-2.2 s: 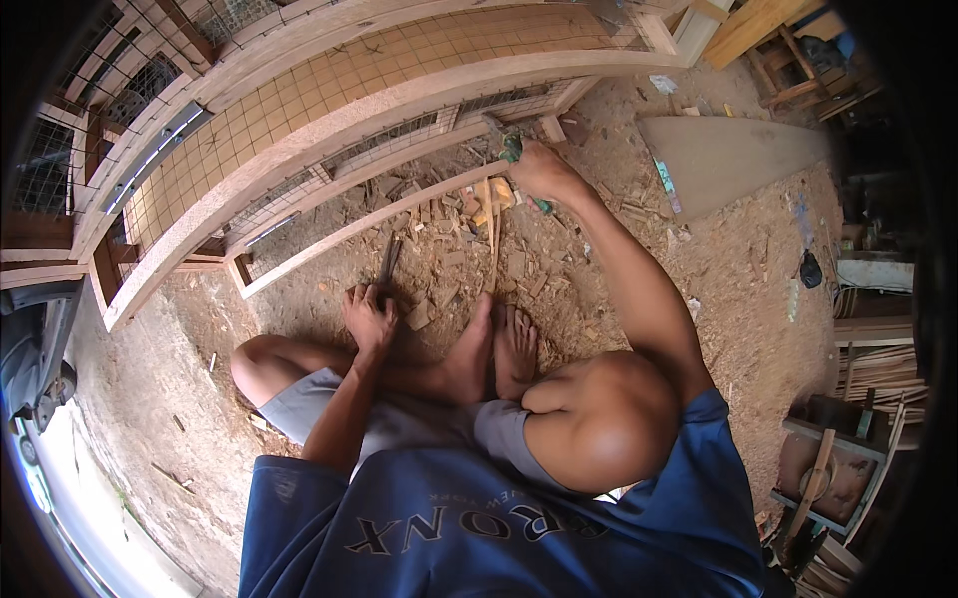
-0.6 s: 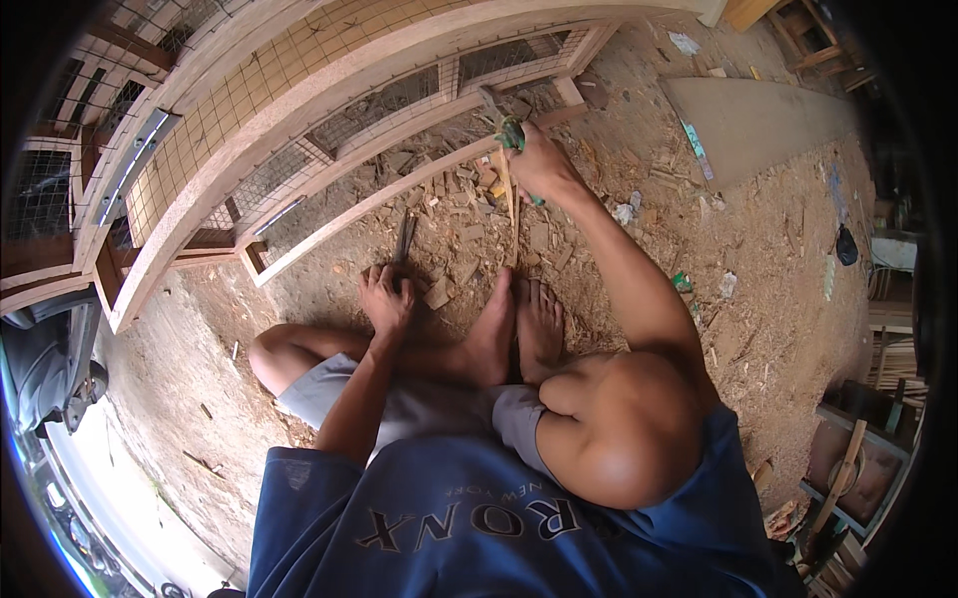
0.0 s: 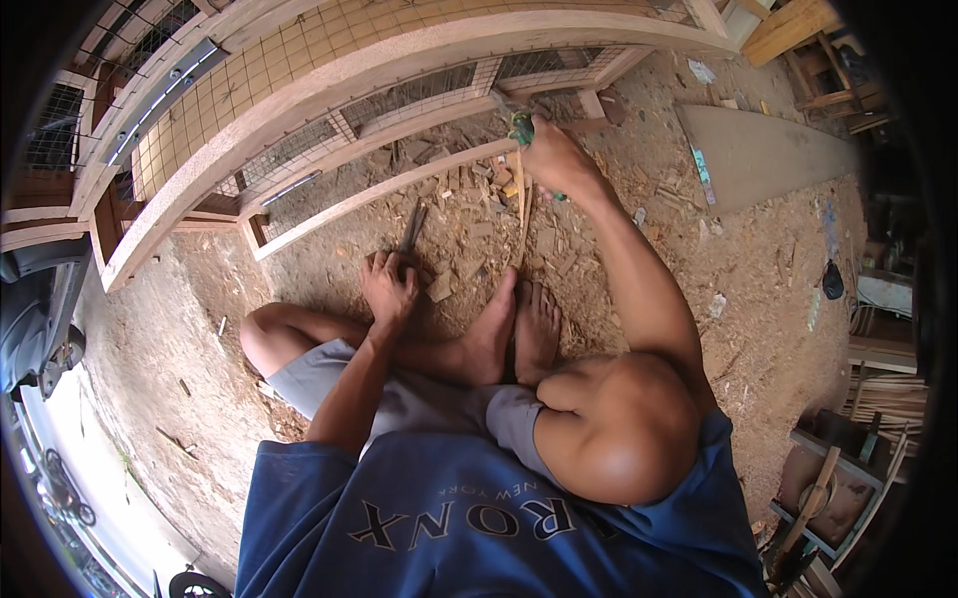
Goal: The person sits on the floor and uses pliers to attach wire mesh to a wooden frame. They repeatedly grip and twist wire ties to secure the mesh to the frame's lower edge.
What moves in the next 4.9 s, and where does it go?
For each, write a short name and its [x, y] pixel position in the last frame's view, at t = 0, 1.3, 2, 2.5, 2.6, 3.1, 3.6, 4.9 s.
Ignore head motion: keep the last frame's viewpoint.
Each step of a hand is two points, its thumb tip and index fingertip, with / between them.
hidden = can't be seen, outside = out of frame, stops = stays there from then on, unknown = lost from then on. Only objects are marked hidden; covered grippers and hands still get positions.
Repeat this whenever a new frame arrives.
green-handled pliers: [522, 132] [543, 131] [540, 139] [507, 150] [511, 142] [509, 137] [497, 164] [488, 147]
right hand: [528, 148]/[531, 136] [543, 141]/[545, 138] [537, 155]/[536, 151] [504, 160]/[504, 146] [506, 157]/[508, 144] [509, 160]/[513, 154] [493, 173]/[496, 167] [495, 188]/[488, 142]

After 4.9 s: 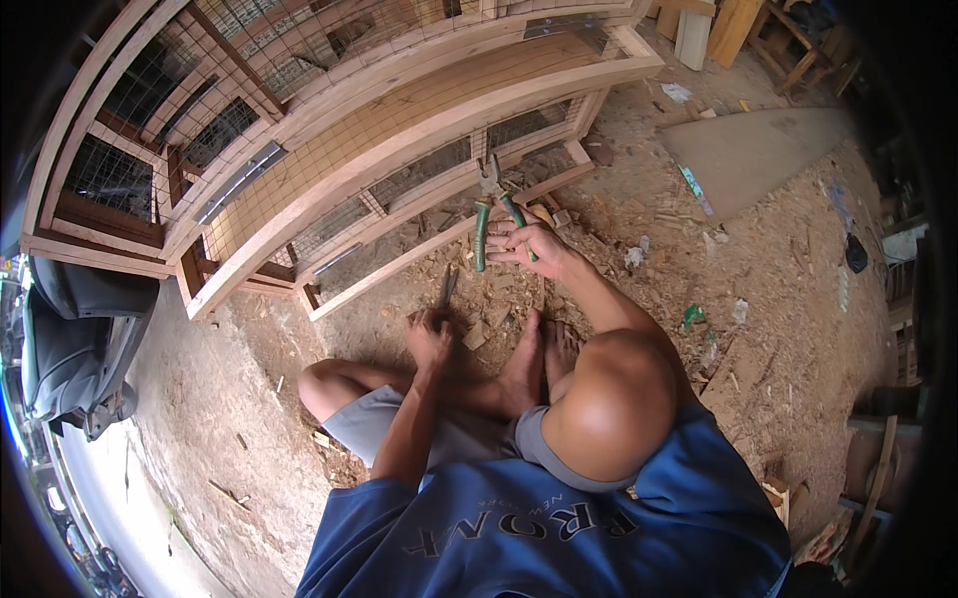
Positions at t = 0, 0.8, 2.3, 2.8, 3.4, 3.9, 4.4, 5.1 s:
right hand: [506, 241]/[496, 204] [509, 242]/[500, 210] [515, 231]/[507, 194] [513, 229]/[514, 191] [510, 226]/[508, 217] [507, 232]/[497, 211] stops

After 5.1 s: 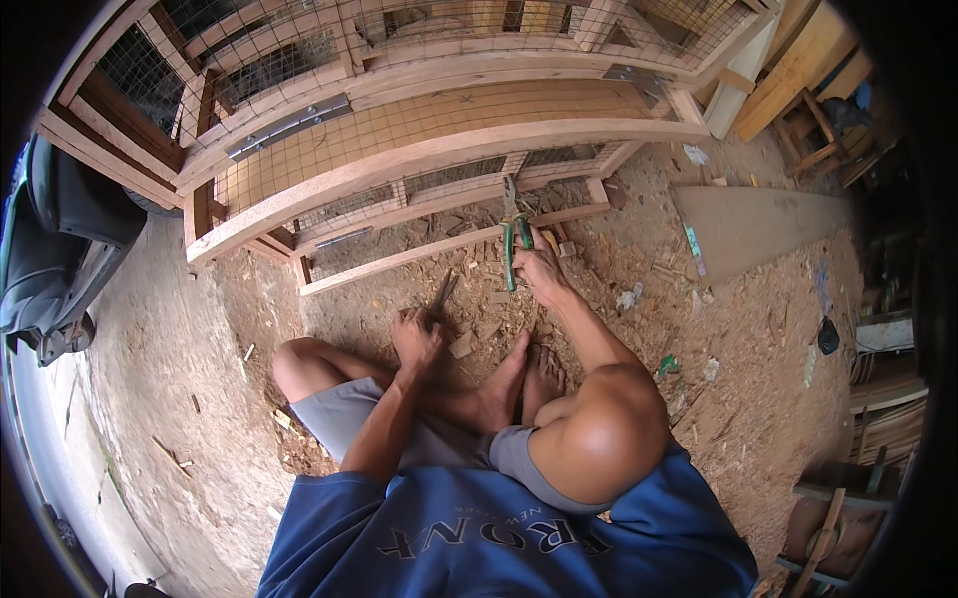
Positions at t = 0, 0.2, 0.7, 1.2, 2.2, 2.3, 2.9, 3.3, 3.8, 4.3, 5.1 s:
green-handled pliers: [515, 229] [517, 227] [517, 226] [520, 227] [510, 233] [510, 233] [511, 230] [512, 238] [513, 232] [499, 236] [501, 244]
left hand: [437, 326]/[433, 316] [437, 326]/[433, 316] [438, 326]/[432, 316] [438, 326]/[432, 315] [438, 330]/[428, 319] [438, 330]/[429, 319] [437, 325]/[431, 315] [436, 325]/[431, 317] [434, 326]/[429, 316] [463, 284]/[464, 284] [496, 218]/[500, 236]
right hand: [514, 261]/[510, 226] [514, 260]/[510, 225] [512, 258]/[510, 223] [515, 255]/[515, 226] [517, 252]/[499, 232] [517, 250]/[499, 232] [517, 229]/[493, 228] [519, 244]/[500, 240] [522, 235]/[498, 231] [507, 233]/[477, 229] [509, 262]/[492, 254]

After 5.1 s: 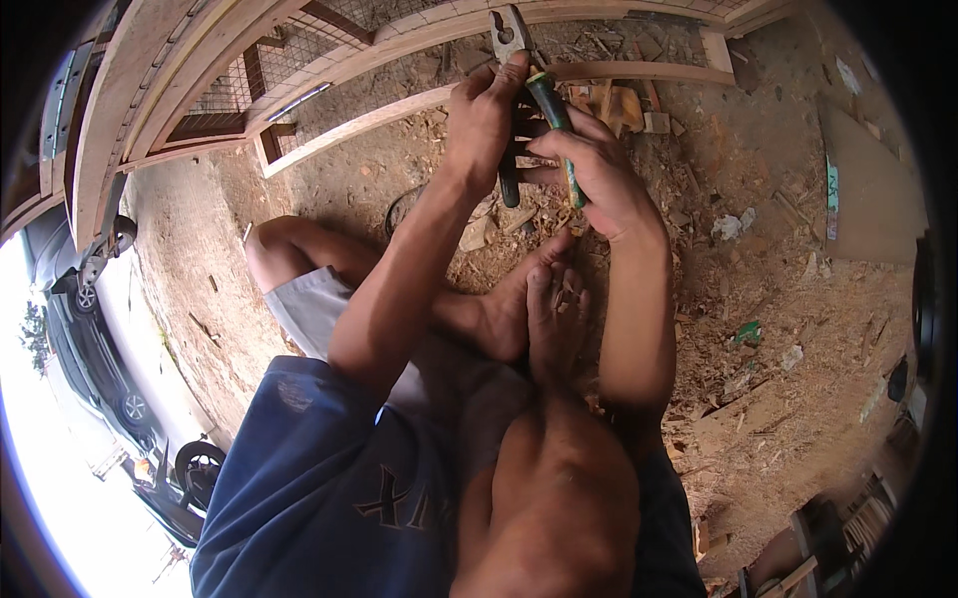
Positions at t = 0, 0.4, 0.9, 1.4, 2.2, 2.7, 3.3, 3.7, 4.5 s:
green-handled pliers: [528, 99] [520, 83] [522, 89] [538, 102] [537, 74] [545, 76] [543, 119] [548, 81] [560, 77]
left hand: [521, 57]/[535, 85] [513, 40]/[519, 67] [520, 47]/[513, 78] [533, 66]/[539, 86] [523, 27]/[540, 51] [559, 44]/[556, 54] [564, 106]/[546, 108] [558, 53]/[567, 62] [574, 51]/[569, 67]
right hand: [534, 133]/[513, 114] [527, 105]/[507, 89] [535, 88]/[505, 103] [538, 116]/[517, 107] [524, 83]/[514, 88] [532, 70]/[521, 93] [544, 125]/[524, 122] [540, 79]/[541, 92] [560, 75]/[559, 86]

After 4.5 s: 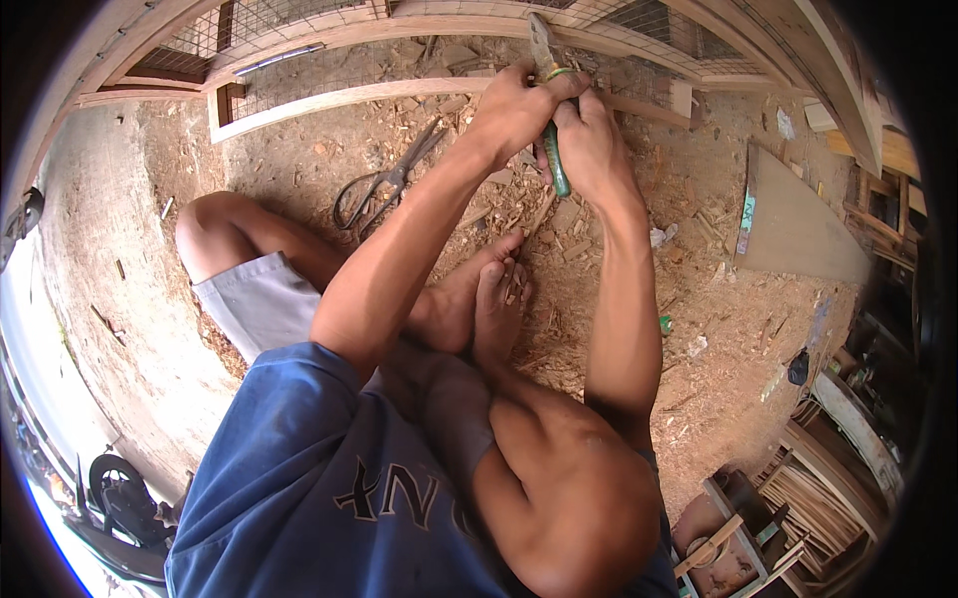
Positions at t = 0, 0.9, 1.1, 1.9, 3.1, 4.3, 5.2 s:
green-handled pliers: [555, 96] [520, 116] [518, 95] [519, 81] [491, 80] [470, 135] [483, 75]
left hand: [582, 79]/[558, 86] [550, 113]/[510, 97] [545, 94]/[498, 83] [538, 66]/[511, 78] [514, 63]/[475, 57] [496, 124]/[460, 105] [493, 69]/[477, 60]
right hand: [563, 97]/[549, 102] [507, 152]/[504, 121] [508, 132]/[501, 101] [506, 105]/[501, 92] [480, 97]/[510, 71] [469, 167]/[485, 124] [481, 110]/[487, 90]

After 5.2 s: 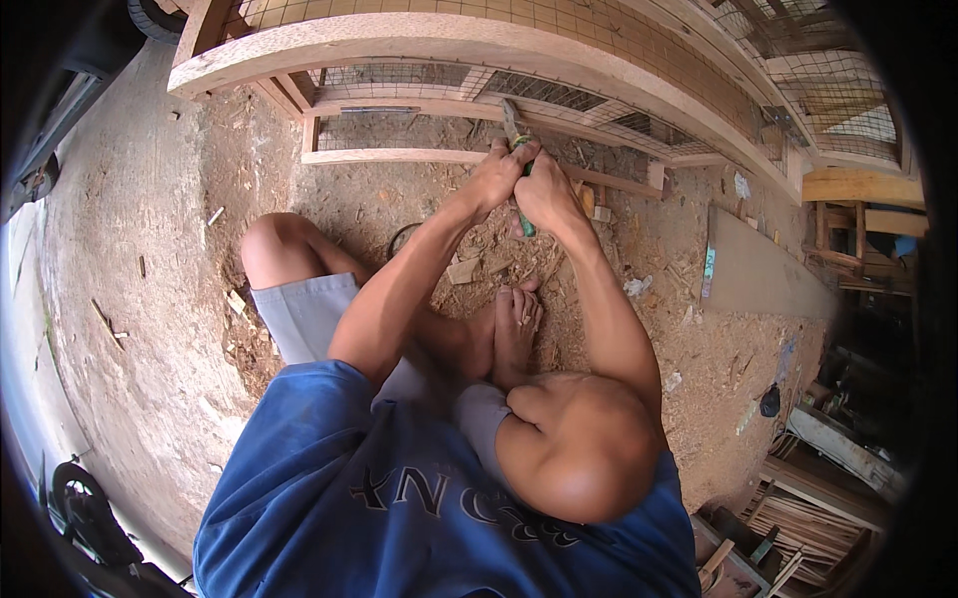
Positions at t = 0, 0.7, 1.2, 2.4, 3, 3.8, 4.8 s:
green-handled pliers: [522, 155] [505, 161] [505, 151] [482, 161] [482, 161] [509, 168] [507, 167]
left hand: [531, 152]/[512, 143] [519, 151]/[500, 147] [508, 141]/[510, 143] [512, 157]/[465, 146] [510, 157]/[464, 149] [527, 165]/[493, 162] [526, 162]/[492, 155]
right hand: [525, 183]/[525, 167] [505, 185]/[509, 158] [506, 173]/[503, 163] [482, 184]/[472, 163] [482, 177]/[466, 177] [503, 187]/[495, 186] [505, 179]/[489, 176]

